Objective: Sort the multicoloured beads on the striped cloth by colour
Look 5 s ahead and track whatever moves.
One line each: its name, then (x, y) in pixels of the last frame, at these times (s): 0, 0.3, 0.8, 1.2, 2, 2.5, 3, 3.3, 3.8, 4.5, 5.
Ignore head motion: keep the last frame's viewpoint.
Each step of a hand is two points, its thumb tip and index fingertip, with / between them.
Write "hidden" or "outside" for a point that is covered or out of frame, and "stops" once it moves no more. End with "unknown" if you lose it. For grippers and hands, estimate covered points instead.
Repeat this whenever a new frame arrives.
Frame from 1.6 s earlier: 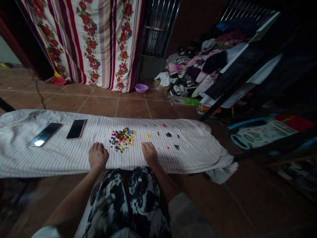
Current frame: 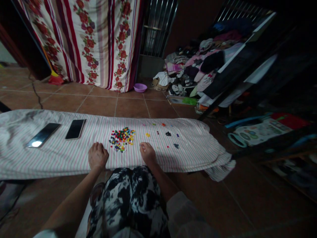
light blue bead: (141, 145) (150, 145) (149, 147) (149, 147) (148, 147) (148, 148) hidden hidden hidden hidden hidden
right hand: (142, 147)/(140, 145) (151, 146)/(149, 145) (151, 148)/(148, 146) (151, 150)/(148, 146) (152, 151)/(148, 147) (153, 150)/(149, 147) (145, 150)/(140, 147) (130, 154)/(125, 150) (121, 152)/(115, 150) (123, 148)/(119, 146) (121, 147)/(118, 147)

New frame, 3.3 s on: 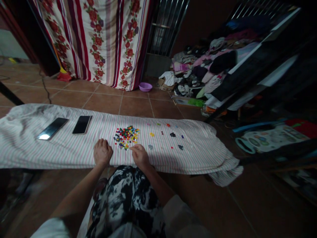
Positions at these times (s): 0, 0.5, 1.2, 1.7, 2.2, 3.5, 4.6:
dark grey bead: hidden hidden hidden hidden hidden (122, 139) (183, 151)
right hand: (134, 152)/(129, 148) (125, 150)/(120, 147) (127, 146)/(123, 144) (125, 145)/(122, 144) (124, 143)/(124, 144) (123, 142)/(122, 142) (183, 152)/(182, 151)

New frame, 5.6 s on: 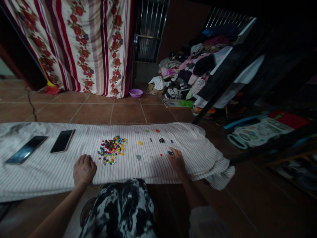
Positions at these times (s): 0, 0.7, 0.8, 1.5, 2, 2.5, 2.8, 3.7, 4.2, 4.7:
beige bead: hidden hidden hidden hidden hidden hidden (115, 146) (161, 151) (152, 156) (152, 156)
right hand: (169, 154)/(170, 149) (169, 152)/(168, 152) (169, 152)/(168, 152) (169, 151)/(166, 148) (121, 150)/(119, 150) (117, 148)/(116, 149) (116, 148)/(115, 149) (163, 153)/(160, 151) (161, 156)/(158, 155) (161, 157)/(158, 154)

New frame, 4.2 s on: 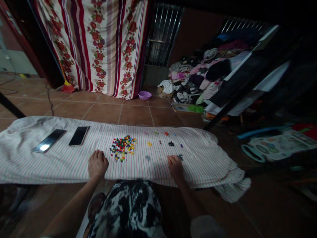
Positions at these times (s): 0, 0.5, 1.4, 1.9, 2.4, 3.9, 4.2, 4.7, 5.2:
orange bead: hidden hidden hidden hidden hidden (127, 151) (131, 153) (146, 159) (151, 159)
right hand: (170, 160)/(166, 158) (170, 160)/(166, 157) (169, 160)/(165, 157) (168, 160)/(165, 158) (168, 160)/(165, 157) (130, 153)/(128, 153) (133, 155)/(131, 154) (147, 160)/(144, 158) (151, 160)/(148, 159)

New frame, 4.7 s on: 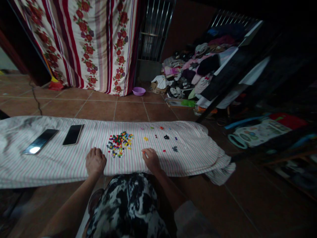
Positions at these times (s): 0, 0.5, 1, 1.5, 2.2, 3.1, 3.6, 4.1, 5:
orange bead: (144, 152) (148, 152) (162, 137) (163, 128) (163, 127) (161, 127) hidden hidden hidden
right hand: (144, 153)/(141, 152) (148, 153)/(145, 152) (163, 139)/(160, 138) (166, 129)/(164, 130) (165, 130)/(163, 130) unknown

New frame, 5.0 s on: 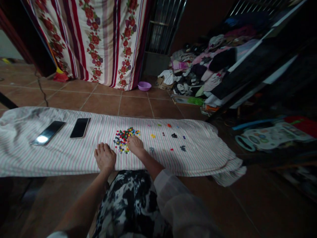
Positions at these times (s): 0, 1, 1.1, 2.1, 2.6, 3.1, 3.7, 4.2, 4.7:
orange bead: (128, 139) (138, 141) (138, 141) (170, 129) (174, 126) (171, 125) (170, 126) (171, 125) hidden
right hand: (129, 142)/(128, 142) (139, 144)/(135, 142) (139, 144)/(136, 143) (171, 131)/(168, 130) (175, 127)/(172, 127) (172, 126)/(169, 126) (171, 127)/(168, 126) (172, 127)/(169, 125) (160, 126)/(155, 125)

